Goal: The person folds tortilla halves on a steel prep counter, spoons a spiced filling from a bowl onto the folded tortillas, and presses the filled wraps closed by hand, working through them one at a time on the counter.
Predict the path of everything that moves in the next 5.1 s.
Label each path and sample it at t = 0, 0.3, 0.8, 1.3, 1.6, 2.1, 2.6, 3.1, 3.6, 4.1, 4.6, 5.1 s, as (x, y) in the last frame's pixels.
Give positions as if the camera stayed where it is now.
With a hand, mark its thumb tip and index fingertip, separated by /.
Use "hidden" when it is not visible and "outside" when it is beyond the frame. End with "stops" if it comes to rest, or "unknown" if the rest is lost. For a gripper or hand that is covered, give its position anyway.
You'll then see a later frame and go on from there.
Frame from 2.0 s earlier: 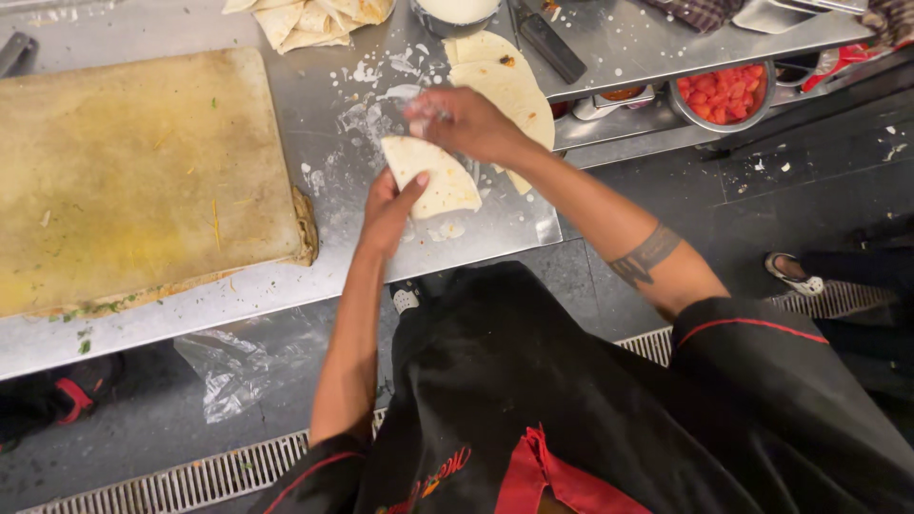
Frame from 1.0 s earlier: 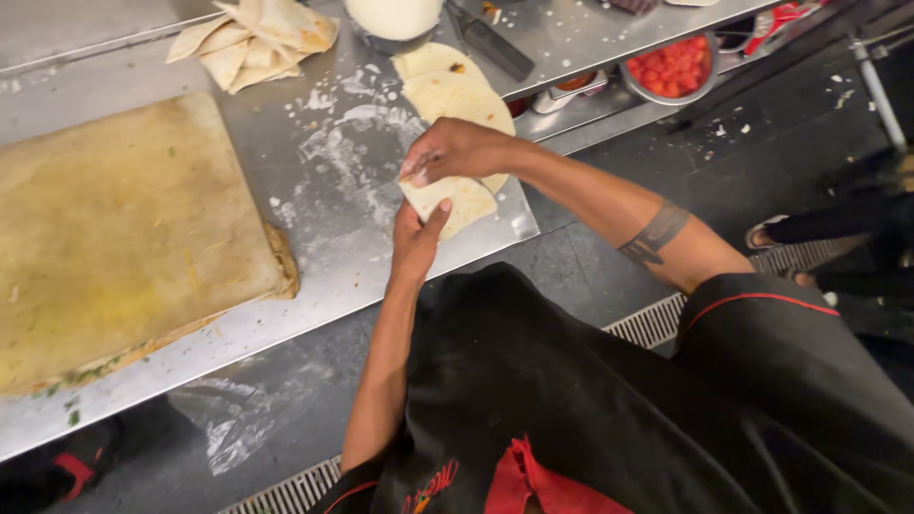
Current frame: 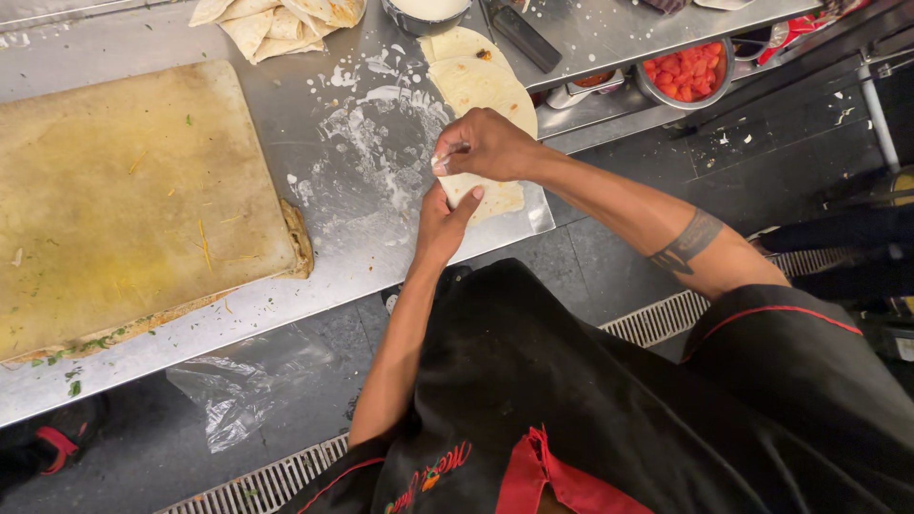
folded filled tortilla wrap: (481, 191) (476, 183) (468, 180) (471, 186) (476, 186) (476, 185) (472, 185) (470, 186) (471, 178) (468, 186) (439, 218) (422, 178)
left hand: (480, 189)/(476, 178) (472, 185)/(468, 174) (474, 186)/(467, 175) (482, 187)/(475, 174) (483, 187)/(477, 172) (482, 189)/(478, 175) (484, 190)/(478, 182) (481, 189)/(476, 175) (470, 181)/(468, 170) (467, 188)/(465, 170) (400, 184)/(470, 191) (429, 192)/(422, 175)
right hand: (439, 173)/(443, 166) (460, 168)/(451, 151) (463, 183)/(447, 162) (454, 179)/(446, 166) (457, 179)/(455, 169) (477, 169)/(466, 160) (484, 178)/(484, 167) (462, 186)/(451, 170) (442, 146)/(428, 141) (465, 103)/(458, 96) (464, 186)/(444, 170) (465, 141)/(466, 143)

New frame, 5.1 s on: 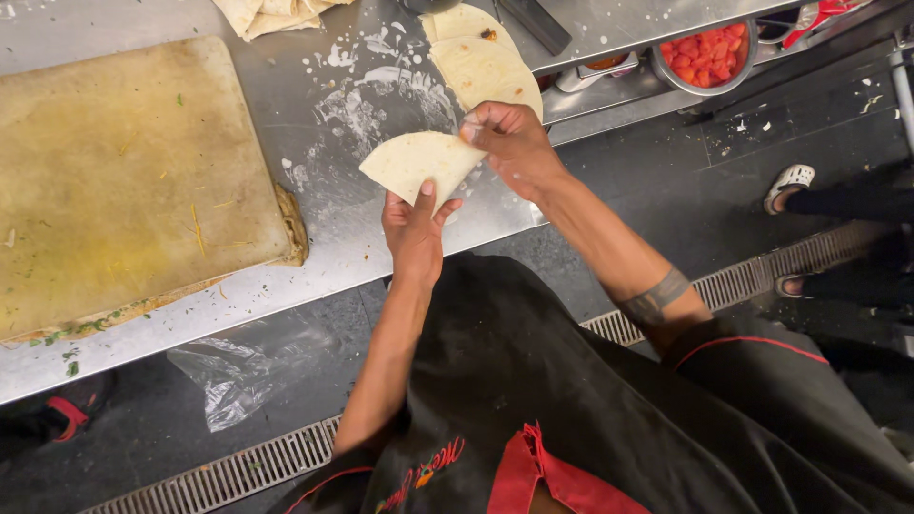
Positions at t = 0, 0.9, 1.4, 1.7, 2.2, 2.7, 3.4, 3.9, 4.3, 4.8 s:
folded filled tortilla wrap: (420, 166) (420, 163) (425, 158) (417, 132) (416, 152) (429, 160) (436, 152) (443, 152) (445, 153) (446, 159)
left hand: (426, 180)/(420, 162) (432, 177)/(422, 159) (435, 167)/(428, 147) (435, 161)/(412, 134) (419, 171)/(414, 152) (434, 175)/(417, 157) (441, 176)/(430, 158) (447, 172)/(431, 154) (445, 171)/(431, 154) (450, 171)/(439, 153)
right hand: (464, 128)/(466, 129) (468, 150)/(467, 147) (462, 146)/(463, 142) (461, 130)/(466, 129) (466, 130)/(461, 126) (456, 140)/(462, 134) (475, 153)/(463, 115) (466, 115)/(463, 112) (470, 129)/(467, 130) (464, 159)/(450, 134)

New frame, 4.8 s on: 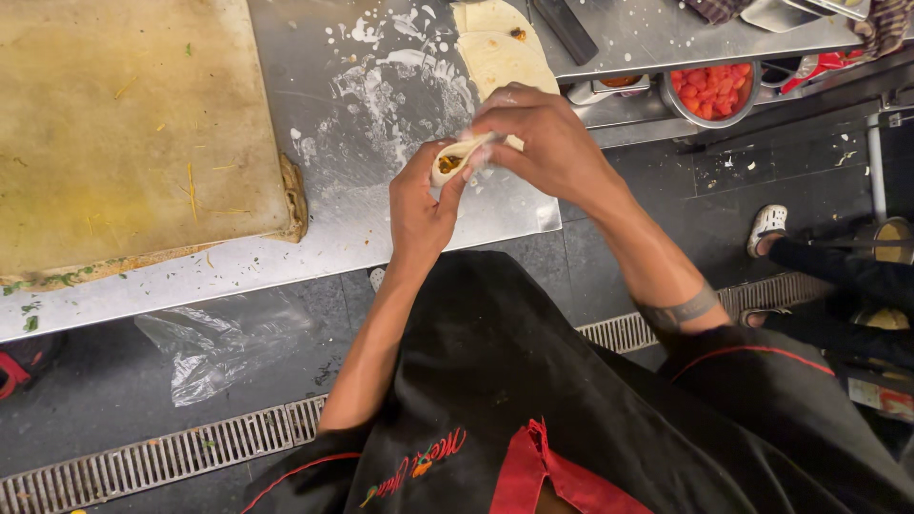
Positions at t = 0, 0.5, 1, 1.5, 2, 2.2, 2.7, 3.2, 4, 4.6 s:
folded filled tortilla wrap: (466, 154) (472, 163) (465, 168) (460, 169) (462, 167) (454, 173) (464, 163) (466, 165) (468, 159) (471, 153)
left hand: (467, 167)/(458, 146) (475, 174)/(461, 156) (477, 181)/(465, 164) (474, 183)/(462, 167) (472, 179)/(458, 162) (470, 181)/(457, 165) (469, 178)/(456, 162) (472, 176)/(457, 160) (468, 173)/(451, 157) (469, 168)/(458, 153)
right hand: (485, 156)/(475, 129) (488, 177)/(470, 125) (472, 196)/(446, 133) (477, 176)/(453, 146) (475, 174)/(461, 144) (469, 161)/(460, 145) (476, 129)/(468, 119) (473, 155)/(456, 131) (493, 117)/(488, 117) (524, 125)/(524, 84)

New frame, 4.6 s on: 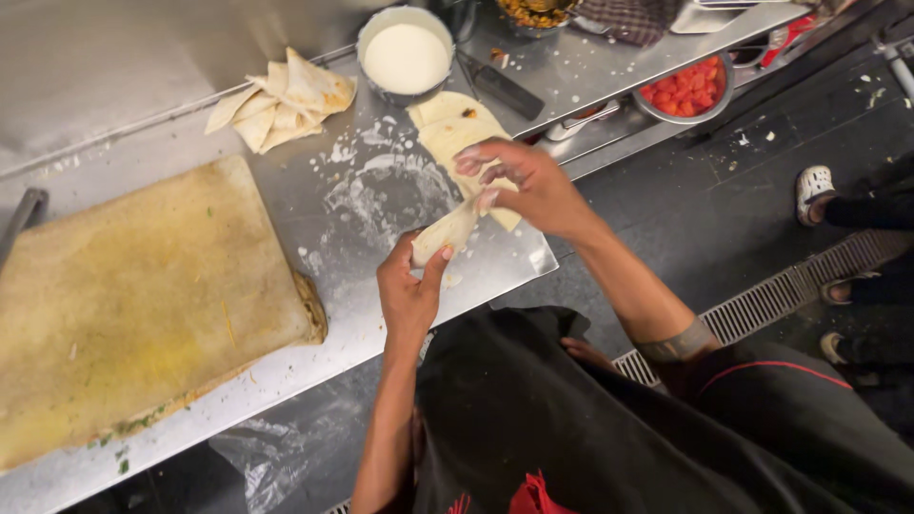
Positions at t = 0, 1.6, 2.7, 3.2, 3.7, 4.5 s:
folded filled tortilla wrap: (447, 233) (526, 207) (501, 194) (495, 179) stops
left hand: (449, 245)/(439, 233) (519, 235)/(516, 216) (512, 216)/(508, 191) (500, 195)/(497, 180) stops
right hand: (484, 198)/(473, 166) (554, 231)/(548, 220) (566, 193)/(567, 182) (562, 180)/(564, 170) (558, 175)/(558, 167) (561, 176)/(561, 161)

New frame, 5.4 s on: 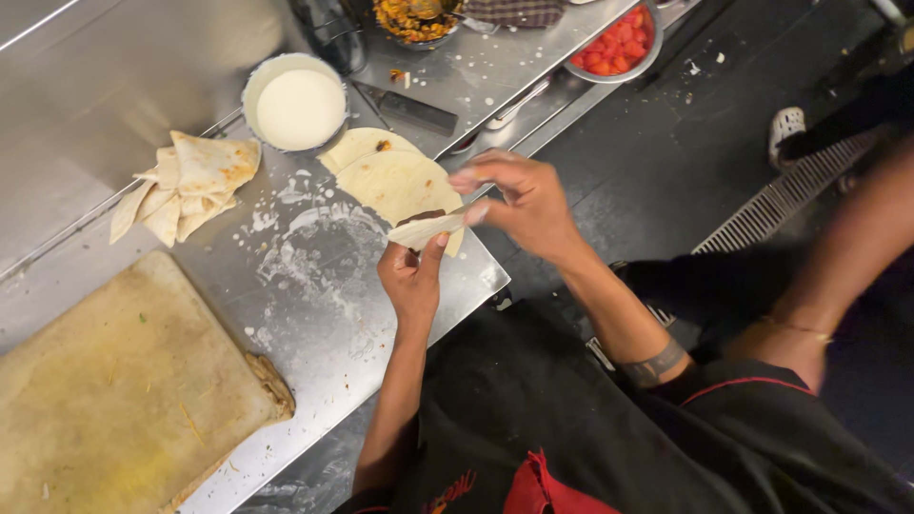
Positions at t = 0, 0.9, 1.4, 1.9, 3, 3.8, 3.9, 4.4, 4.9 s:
folded filled tortilla wrap: (426, 230) (399, 249) (374, 214) (382, 212) (366, 248) (357, 239) (352, 250) (357, 245) (362, 249)
left hand: (444, 233)/(436, 218) (408, 247)/(391, 234) (378, 230)/(358, 213) (384, 225)/(353, 208) (390, 233)/(373, 227) (370, 238)/(351, 227) (372, 238)/(353, 229) (377, 237)/(354, 231) (383, 240)/(359, 232)
right hand: (464, 216)/(460, 189) (399, 237)/(399, 225) (418, 213)/(393, 185) (392, 180)/(391, 178) (363, 245)/(344, 233) (360, 247)/(338, 225) (362, 254)/(342, 236) (357, 244)/(351, 232) (359, 249)/(353, 239)

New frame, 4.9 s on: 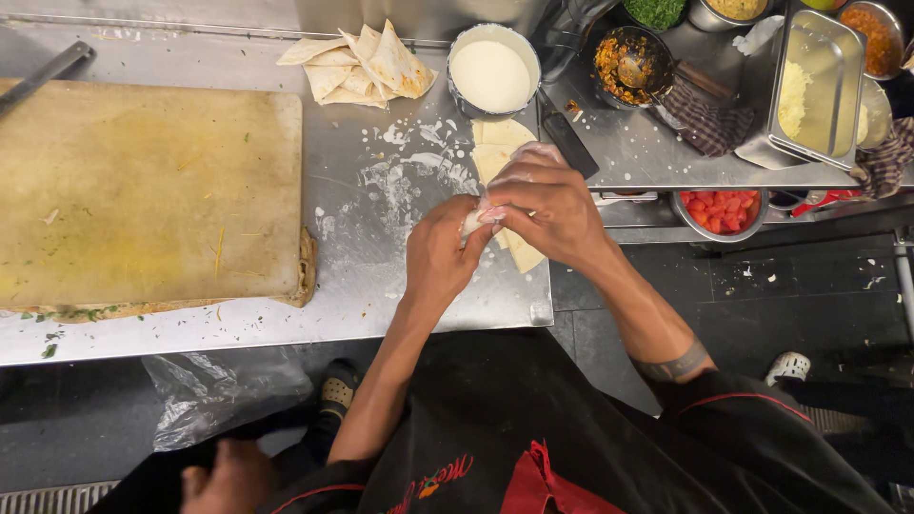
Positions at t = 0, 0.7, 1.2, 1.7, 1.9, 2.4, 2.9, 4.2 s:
folded filled tortilla wrap: (481, 217) (483, 216) (482, 214) (478, 216) (465, 212) (370, 93) (333, 36) (329, 38)
left hand: (497, 223)/(481, 203) (497, 225)/(482, 209) (493, 221)/(476, 203) (487, 223)/(472, 210) (465, 219)/(455, 203) (367, 103)/(356, 74) outside/(347, 5) (432, 227)/(420, 210)
right hand: (487, 216)/(491, 204) (492, 209)/(491, 196) (498, 199)/(496, 191) (496, 199)/(496, 192) (531, 167)/(530, 166) (555, 254)/(544, 252) (567, 249)/(557, 234) (502, 180)/(530, 128)

